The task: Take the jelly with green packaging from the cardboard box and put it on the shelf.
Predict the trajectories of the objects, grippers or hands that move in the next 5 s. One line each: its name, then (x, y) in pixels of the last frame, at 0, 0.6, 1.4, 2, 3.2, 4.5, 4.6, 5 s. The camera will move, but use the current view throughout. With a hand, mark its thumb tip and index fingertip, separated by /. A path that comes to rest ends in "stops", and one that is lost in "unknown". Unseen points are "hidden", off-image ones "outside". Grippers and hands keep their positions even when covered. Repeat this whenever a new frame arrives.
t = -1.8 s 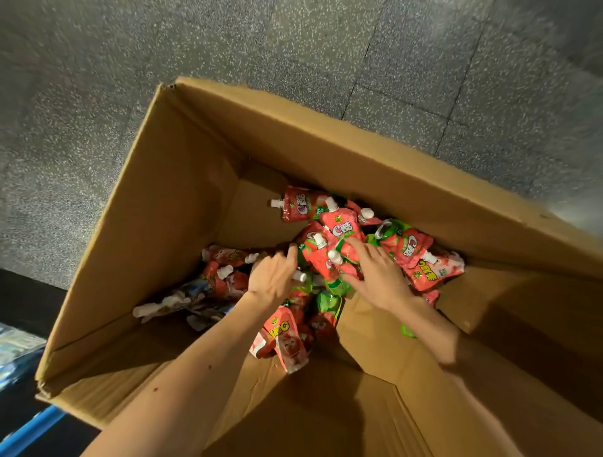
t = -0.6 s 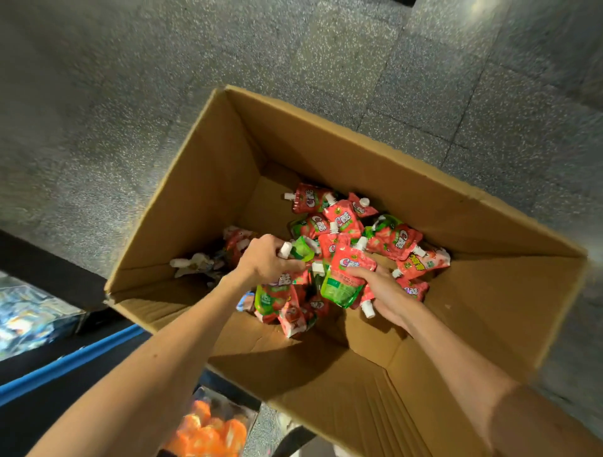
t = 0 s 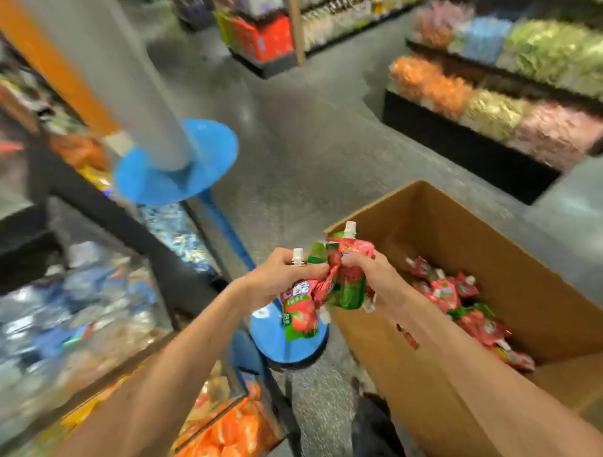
bunch of red-and-green jelly pouches: (301, 302) hidden outside outside outside hidden hidden hidden
red-and-green jelly pouch: (351, 273) outside outside outside outside outside outside outside

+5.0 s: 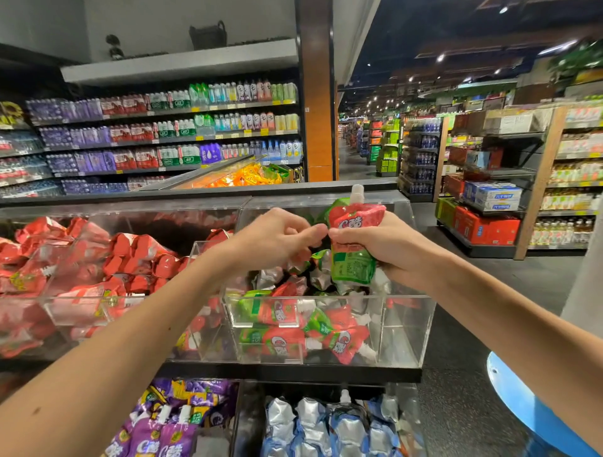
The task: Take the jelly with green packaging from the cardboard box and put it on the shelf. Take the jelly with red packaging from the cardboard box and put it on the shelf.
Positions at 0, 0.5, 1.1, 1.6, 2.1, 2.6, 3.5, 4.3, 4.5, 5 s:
red-and-green jelly pouch: (355, 243) (323, 267) (336, 303) stops
red-and-green jelly pouch: (335, 213) (396, 196) (367, 213) (302, 257) (282, 308) hidden hidden hidden hidden hidden
left hand: (330, 231)/(322, 248) (324, 274)/(319, 253) (339, 293)/(336, 279) (297, 258)/(303, 236) (262, 304)/(264, 298) (335, 294)/(336, 296) outside outside outside outside
right hand: (326, 236)/(329, 232) (362, 193)/(386, 179) (346, 230)/(363, 197) (295, 271)/(294, 250) (273, 296)/(279, 290) (371, 315)/(371, 308) outside outside outside outside

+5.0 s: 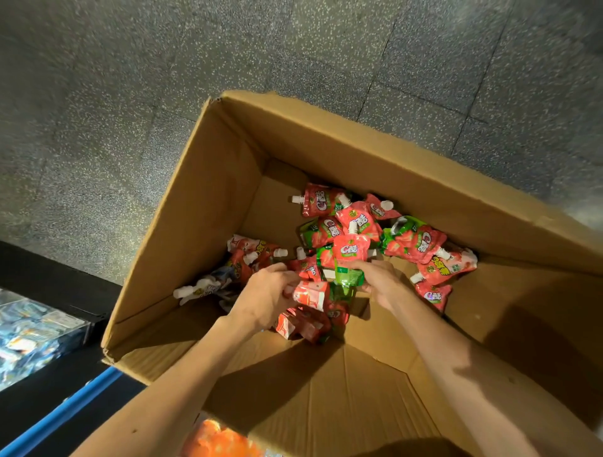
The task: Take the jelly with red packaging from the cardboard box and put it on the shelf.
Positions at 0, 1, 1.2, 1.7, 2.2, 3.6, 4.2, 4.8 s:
red jelly pouch: (307, 295) (239, 402) outside hidden hidden hidden hidden hidden
red jelly pouch: hidden (326, 436) outside hidden hidden hidden hidden hidden
red-and-green jelly pouch: (350, 259) (343, 352) outside hidden hidden hidden hidden hidden
left hand: (295, 295)/(296, 287) (278, 435)/(277, 385) outside unknown
right hand: (339, 266)/(348, 266) (323, 401)/(306, 404) outside unknown

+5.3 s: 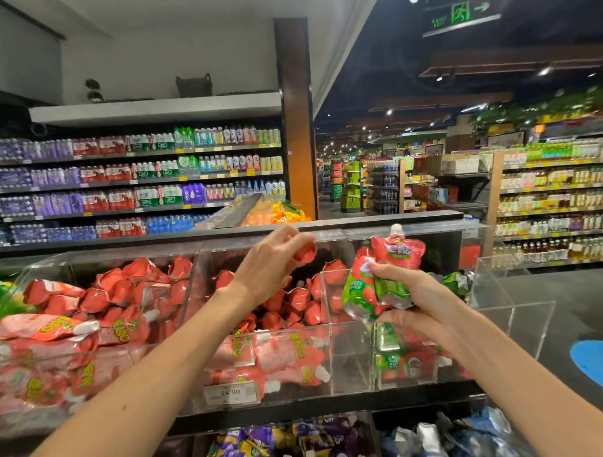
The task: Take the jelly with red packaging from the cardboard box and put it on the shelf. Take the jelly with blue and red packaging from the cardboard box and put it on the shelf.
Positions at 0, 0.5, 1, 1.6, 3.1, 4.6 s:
red jelly pouch: (302, 253) (305, 276) hidden hidden hidden hidden
red-and-green jelly pouch: (362, 287) (369, 294) (362, 291) (438, 235) (397, 290) hidden
red-and-green jelly pouch: (396, 266) (403, 274) (399, 268) (535, 224) (421, 282) hidden
left hand: (293, 265)/(312, 237) (304, 277)/(319, 256) (377, 273)/(370, 267) (428, 251)/(405, 214) (412, 262)/(407, 256) outside
right hand: (365, 270)/(358, 270) (373, 283)/(364, 281) (367, 272)/(359, 271) (506, 235)/(507, 238) (420, 272)/(412, 243) outside

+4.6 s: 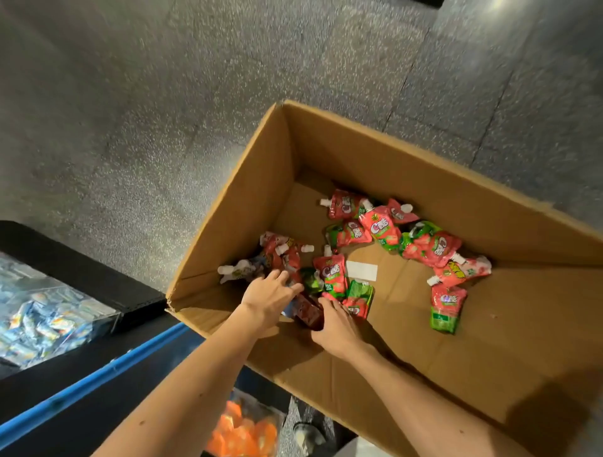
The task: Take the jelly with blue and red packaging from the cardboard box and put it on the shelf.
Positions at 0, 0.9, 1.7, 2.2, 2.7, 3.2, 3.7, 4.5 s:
blue-and-white jelly pouch: (287, 303) (299, 298) (175, 339) hidden hidden outside outside outside
blue-and-white jelly pouch: hidden hidden (232, 358) hidden hidden hidden hidden outside
red jelly pouch: (307, 312) (335, 311) outside hidden hidden hidden hidden hidden
red jelly pouch: hidden (351, 345) (394, 425) hidden hidden hidden hidden hidden
left hand: (281, 308)/(300, 279) (291, 290)/(297, 285) (128, 412)/(149, 392) unknown
right hand: (310, 329)/(319, 295) (352, 359)/(354, 345) outside/(347, 399) unknown

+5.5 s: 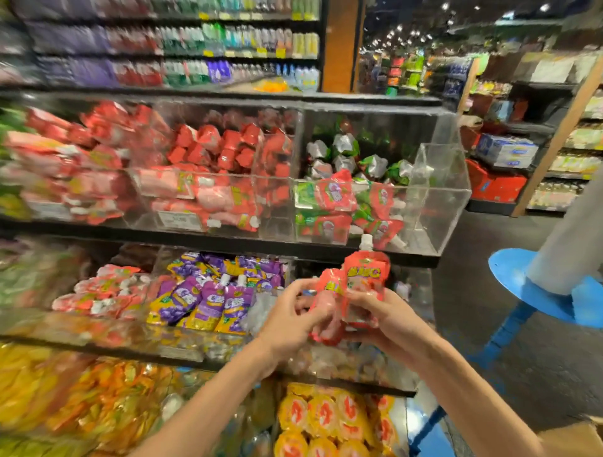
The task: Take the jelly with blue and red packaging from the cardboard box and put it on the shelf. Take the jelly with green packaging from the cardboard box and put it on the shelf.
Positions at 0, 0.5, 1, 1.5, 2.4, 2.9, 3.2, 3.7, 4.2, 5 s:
red jelly pouch: (329, 303) (195, 247) (149, 169) (173, 147) hidden hidden hidden hidden hidden hidden
red jelly pouch: (365, 285) (251, 242) (200, 183) (217, 138) (189, 123) (223, 168) (222, 185) hidden hidden hidden
left hand: (331, 307)/(326, 288) (181, 241)/(177, 239) (149, 179)/(141, 159) (151, 155)/(170, 144) (174, 127)/(182, 124) (212, 170)/(216, 162) (216, 173)/(220, 173) (298, 188)/(291, 186) outside outside
right hand: (342, 294)/(332, 290) (225, 263)/(241, 244) (179, 195)/(183, 182) (202, 152)/(207, 139) (174, 114)/(200, 108) (237, 152)/(236, 151) (240, 160)/(240, 162) (336, 242)/(347, 235) outside outside

